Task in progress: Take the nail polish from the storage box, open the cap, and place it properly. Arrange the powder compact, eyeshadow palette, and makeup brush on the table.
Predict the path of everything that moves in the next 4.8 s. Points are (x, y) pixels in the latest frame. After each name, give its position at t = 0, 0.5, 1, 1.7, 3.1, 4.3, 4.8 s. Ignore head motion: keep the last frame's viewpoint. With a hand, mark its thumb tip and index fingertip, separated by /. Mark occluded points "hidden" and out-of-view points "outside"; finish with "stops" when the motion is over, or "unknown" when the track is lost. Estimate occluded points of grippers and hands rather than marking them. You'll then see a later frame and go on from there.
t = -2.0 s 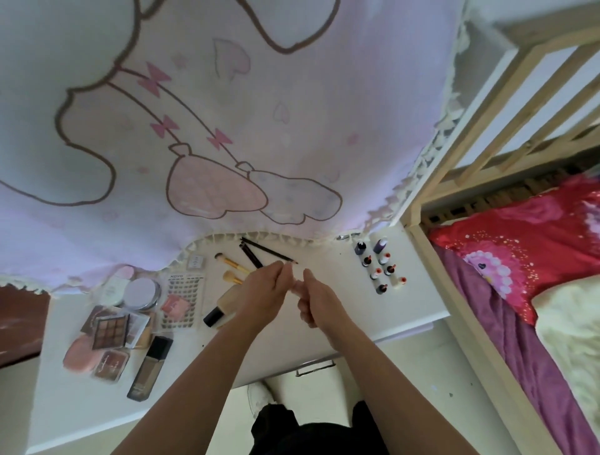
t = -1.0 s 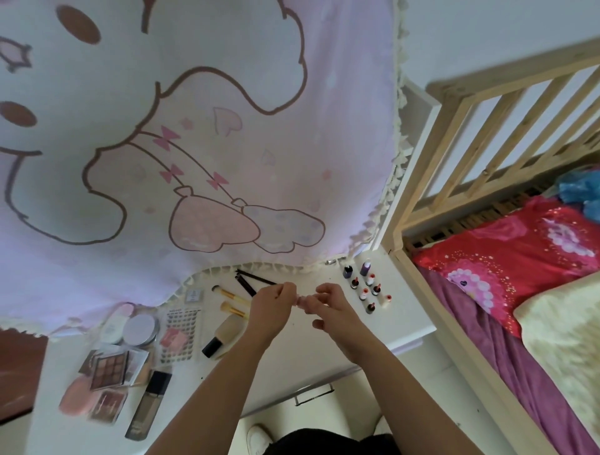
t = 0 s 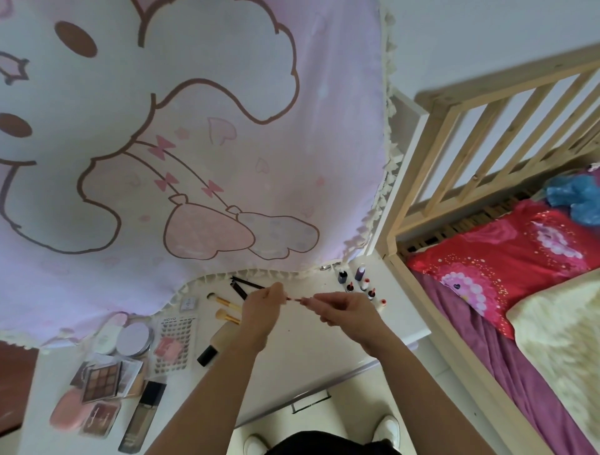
pink cosmetic bottle: (315, 305) (359, 299) (343, 298) (331, 281) stops
pink cap with applicator wand: (287, 298) (304, 297) (305, 306) (304, 299) (321, 286) stops
round loose powder jar: (135, 341) (135, 341) (135, 341) (135, 341) (135, 341) (128, 341) (177, 326)
round powder jar lid: (132, 339) (132, 339) (132, 339) (132, 339) (132, 339) (126, 341) (173, 327)
left hand: (279, 291)/(280, 305) (304, 288)/(302, 301) (311, 311)/(307, 306) (309, 303)/(304, 297) (291, 311)/(287, 302) (104, 387)/(111, 373) (168, 352)/(155, 320)
right hand: (310, 301)/(312, 299) (355, 301)/(354, 303) (342, 291)/(342, 300) (329, 301)/(335, 298) (327, 321)/(328, 317) (142, 351)/(134, 333) (171, 332)/(196, 312)

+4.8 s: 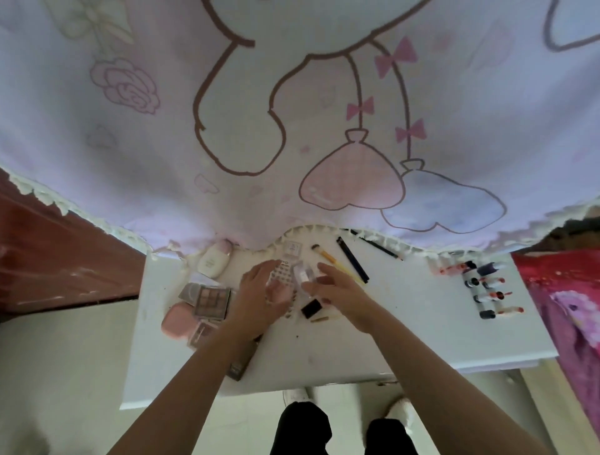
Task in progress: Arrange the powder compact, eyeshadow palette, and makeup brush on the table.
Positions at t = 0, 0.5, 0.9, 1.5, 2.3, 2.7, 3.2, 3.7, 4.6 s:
round loose powder jar: (303, 276) (427, 287) (453, 295) (421, 301) (411, 298) (412, 299) (409, 296) (401, 293) (378, 286)
round powder jar lid: (299, 276) (416, 285) (438, 291) (420, 301) (415, 297) (416, 299) (412, 294) (405, 290) (438, 319)
left hand: (292, 301)/(278, 263) (428, 314)/(418, 260) (457, 321)/(448, 271) (419, 266)/(430, 302) (410, 261)/(425, 290) (411, 262)/(442, 290) (418, 261)/(439, 291) (409, 259)/(433, 285) (368, 267)/(382, 280)
right hand: (304, 283)/(315, 265) (438, 280)/(413, 279) (455, 279)/(433, 295) (434, 308)/(431, 279) (422, 333)/(430, 264) (421, 335)/(424, 264) (418, 316)/(417, 279) (413, 314)/(415, 265) (426, 339)/(448, 295)

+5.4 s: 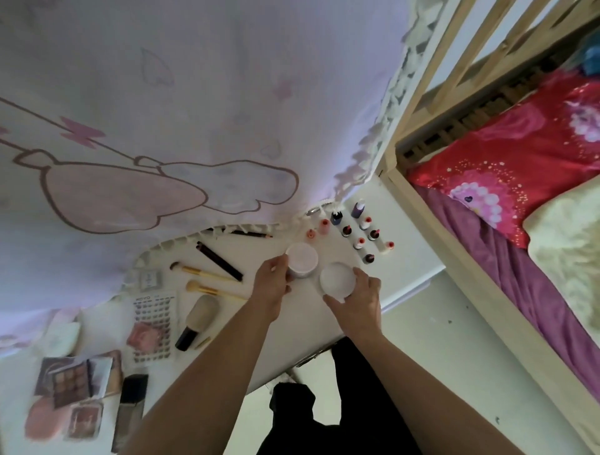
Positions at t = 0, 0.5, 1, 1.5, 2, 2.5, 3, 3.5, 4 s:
round loose powder jar: (301, 260) (330, 257) (335, 255) stops
round powder jar lid: (337, 281) (355, 286) stops
silver square powder compact: (49, 373) (49, 373) (49, 373) (49, 373) (49, 373) (49, 373) (62, 364) (59, 366) (36, 388)
dark nine-pan eyeshadow palette: (71, 384) (71, 384) (71, 384) (71, 384) (76, 377) (77, 373) (87, 370) (109, 371) (109, 371)
small pink square blush case: (144, 338) (144, 338) (144, 338) (142, 339) (139, 339) (135, 334) (129, 322) (125, 334) (118, 343)
left hand: (286, 256)/(288, 262) (312, 254)/(318, 259) (275, 270)/(277, 268) (150, 348)/(144, 340) (86, 382)/(65, 373) (88, 373)/(70, 362) (54, 371)/(38, 370) (49, 361)/(53, 368) outside/(17, 408)
right hand: (324, 297)/(353, 269) (344, 301)/(373, 273) (333, 300)/(358, 276) (214, 307)/(216, 283) (139, 343)/(130, 323) (127, 349)/(132, 318) (122, 315)/(131, 292) (120, 327)/(126, 308) (28, 427)/(34, 358)

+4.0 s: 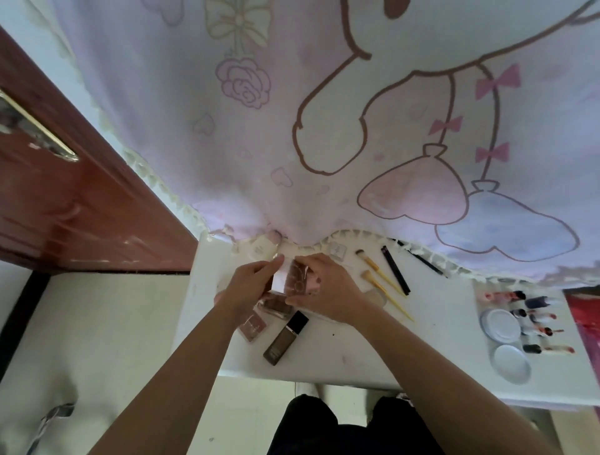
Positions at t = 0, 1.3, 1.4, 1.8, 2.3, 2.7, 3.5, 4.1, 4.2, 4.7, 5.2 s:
silver square powder compact: (291, 277) (418, 347) (419, 349) (427, 346) (406, 330) (412, 325) (462, 340) (458, 341) (460, 340) stops
left hand: (282, 255)/(280, 282) (431, 346)/(415, 326) (435, 350)/(416, 326) (426, 337)/(432, 332) (387, 311)/(402, 316) (385, 308)/(401, 310) (450, 365)/(455, 358) (460, 362)/(460, 365) (457, 356)/(451, 357) (357, 326)/(349, 315) (290, 315)/(275, 305)
right hand: (287, 299)/(297, 257) (431, 361)/(416, 338) (430, 363)/(417, 338) (446, 347)/(443, 362) (453, 332)/(433, 338) (444, 327)/(436, 321) (495, 364)/(495, 349) (493, 372)/(477, 352) (495, 368)/(480, 349) (423, 319)/(414, 303) (341, 319)/(336, 306)

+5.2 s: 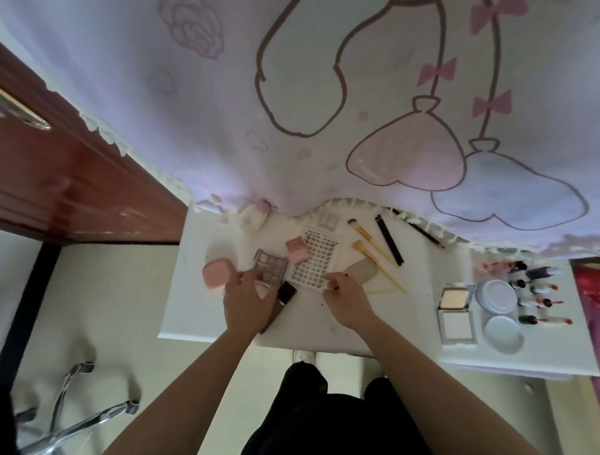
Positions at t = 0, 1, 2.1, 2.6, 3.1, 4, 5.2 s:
rounded pink compact: (218, 273) (218, 273) (218, 273) (218, 273) (202, 275) (288, 254) (383, 275)
dark nine-pan eyeshadow palette: (269, 268) (240, 251) (233, 248) stops
clear white eyeshadow palette: hidden (263, 265) (296, 269) (293, 268) (285, 266) hidden hidden
left hand: (276, 286)/(261, 276) (230, 264)/(233, 250) (279, 270)/(257, 247) (272, 269)/(257, 245) (233, 277)/(225, 258) (279, 248)/(291, 255) (416, 313)/(374, 245)
right hand: (328, 290)/(324, 277) (264, 282)/(277, 257) (293, 287)/(311, 258) (290, 287)/(303, 252) (285, 282)/(297, 250) (297, 267)/(303, 239) (418, 297)/(402, 281)

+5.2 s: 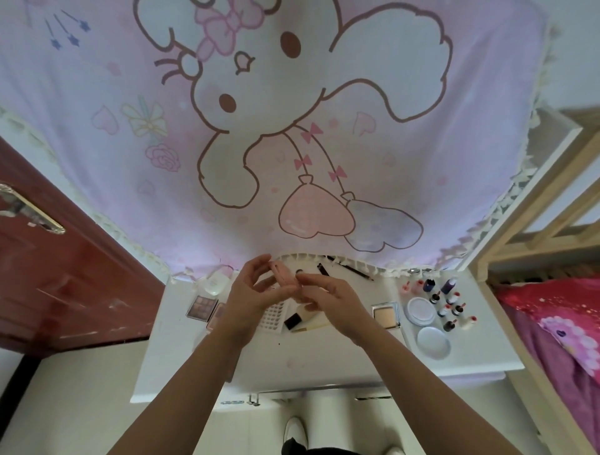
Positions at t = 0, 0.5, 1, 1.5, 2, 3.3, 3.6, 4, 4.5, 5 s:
rounded pink compact: (285, 279) (293, 287) (292, 294) (311, 293) (324, 310) (362, 334) stops
left hand: (297, 291)/(275, 259) (281, 286)/(281, 267) (290, 300)/(299, 290) (288, 303)/(305, 295) (310, 321)/(308, 306) (363, 315)/(354, 317) (333, 318)/(335, 309) (287, 320)/(289, 304) (258, 325)/(256, 302) (327, 322)/(320, 283)
right hand: (300, 283)/(291, 276) (293, 292)/(299, 279) (288, 302)/(300, 283) (341, 270)/(323, 281) (342, 304)/(341, 304) (373, 353)/(376, 359) (385, 351)/(384, 350) (354, 320)/(353, 316) (311, 310)/(314, 305) (356, 281)/(357, 271)

